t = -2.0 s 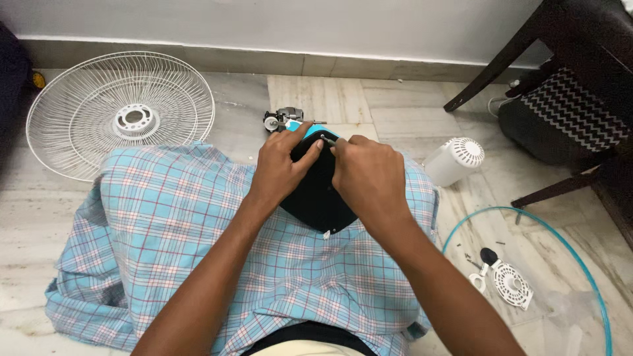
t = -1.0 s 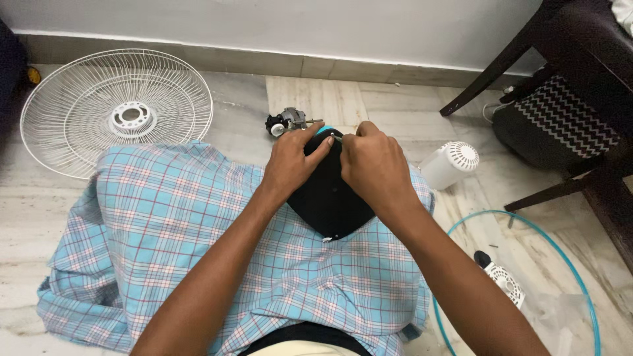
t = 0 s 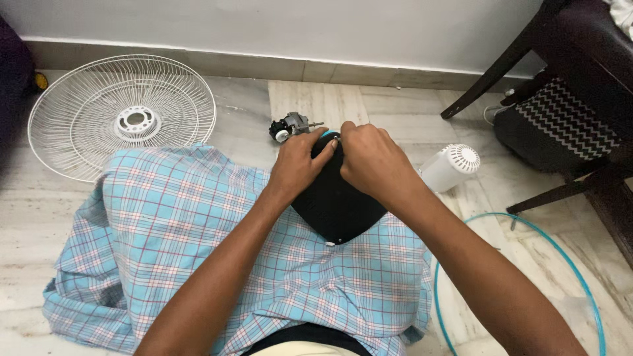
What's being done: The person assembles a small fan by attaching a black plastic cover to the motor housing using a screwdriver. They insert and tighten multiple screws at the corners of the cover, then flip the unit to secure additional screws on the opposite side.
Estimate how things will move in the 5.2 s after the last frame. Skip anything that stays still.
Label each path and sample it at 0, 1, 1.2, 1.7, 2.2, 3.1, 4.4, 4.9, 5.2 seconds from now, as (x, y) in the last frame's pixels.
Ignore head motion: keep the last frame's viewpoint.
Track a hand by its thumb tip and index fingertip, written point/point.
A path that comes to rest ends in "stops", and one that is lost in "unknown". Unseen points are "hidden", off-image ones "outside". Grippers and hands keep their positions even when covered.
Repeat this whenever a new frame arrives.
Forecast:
fan body with black base cover: (336, 192) (341, 198) (339, 201) (342, 199) (343, 194) (347, 195) stops
green-handled screwdriver: (340, 141) (349, 148) (358, 155) (379, 152) (373, 156) (362, 153) (369, 150) (376, 155) (371, 149)
left hand: (334, 144)/(327, 131) (339, 147)/(328, 137) (339, 150)/(325, 136) (338, 148)/(325, 134) (338, 149)/(328, 129) (349, 149)/(343, 128) (355, 150)/(346, 132) stops
right hand: (352, 153)/(354, 145) (342, 148)/(354, 141) (343, 155)/(352, 150) (367, 146)/(366, 143) (364, 151)/(365, 149) (359, 157)/(361, 153) (375, 148)/(376, 167) (370, 161)/(379, 161) (374, 159)/(382, 155)

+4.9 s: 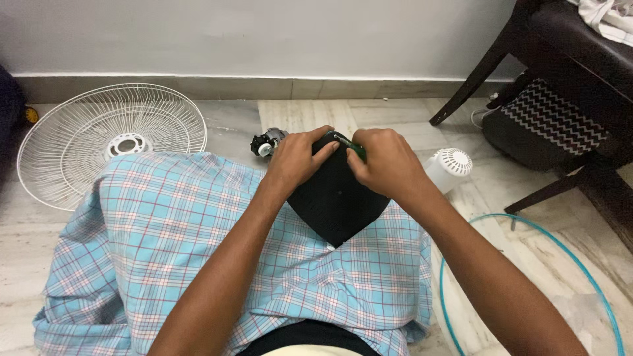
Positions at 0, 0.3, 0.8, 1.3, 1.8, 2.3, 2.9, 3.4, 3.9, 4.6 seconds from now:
green-handled screwdriver: (356, 148) (350, 143) (350, 143) (348, 140) (351, 144) (358, 143) (351, 142) (342, 139) (345, 137) (336, 135)
right hand: (351, 154)/(360, 154) (354, 152)/(362, 148) (352, 141)/(354, 156) (349, 146)/(353, 141) (352, 136)/(358, 163) (351, 143)/(353, 139) (345, 143)/(349, 142) (346, 148)/(349, 145) (346, 136)/(359, 155) (343, 146)/(351, 144)

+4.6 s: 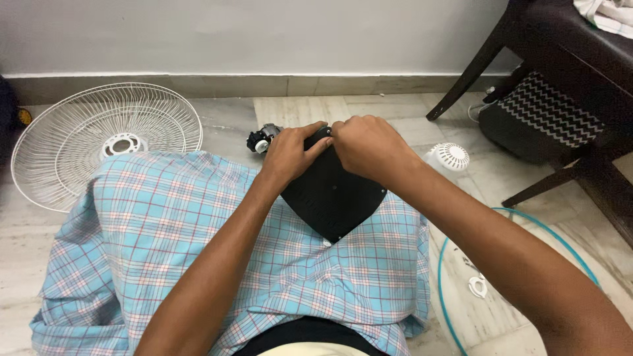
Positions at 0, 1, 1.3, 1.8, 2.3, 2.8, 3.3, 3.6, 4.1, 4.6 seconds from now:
green-handled screwdriver: (333, 131) (342, 138) (345, 139) (347, 138) (341, 137) (344, 138) (342, 139) (337, 133) stops
right hand: (341, 141)/(349, 139) (344, 142)/(355, 138) (343, 146)/(364, 146) (341, 141)/(359, 145) (354, 145)/(359, 139) (341, 140)/(361, 152) (341, 144)/(359, 147) (353, 145)/(353, 141) (338, 141)/(350, 149) (341, 132)/(347, 144)

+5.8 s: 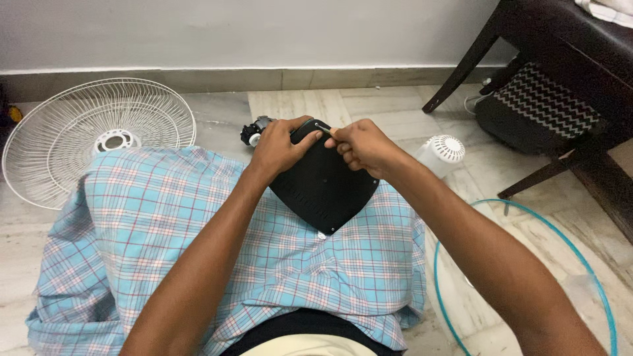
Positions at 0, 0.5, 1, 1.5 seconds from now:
green-handled screwdriver: (333, 133) (385, 163) (387, 145) hidden
left hand: (319, 133)/(318, 128) (314, 126)/(310, 119) (296, 121)/(283, 140) (292, 138)/(290, 143)
right hand: (333, 129)/(330, 147) (380, 165)/(383, 173) (374, 137)/(373, 153) (306, 154)/(306, 161)

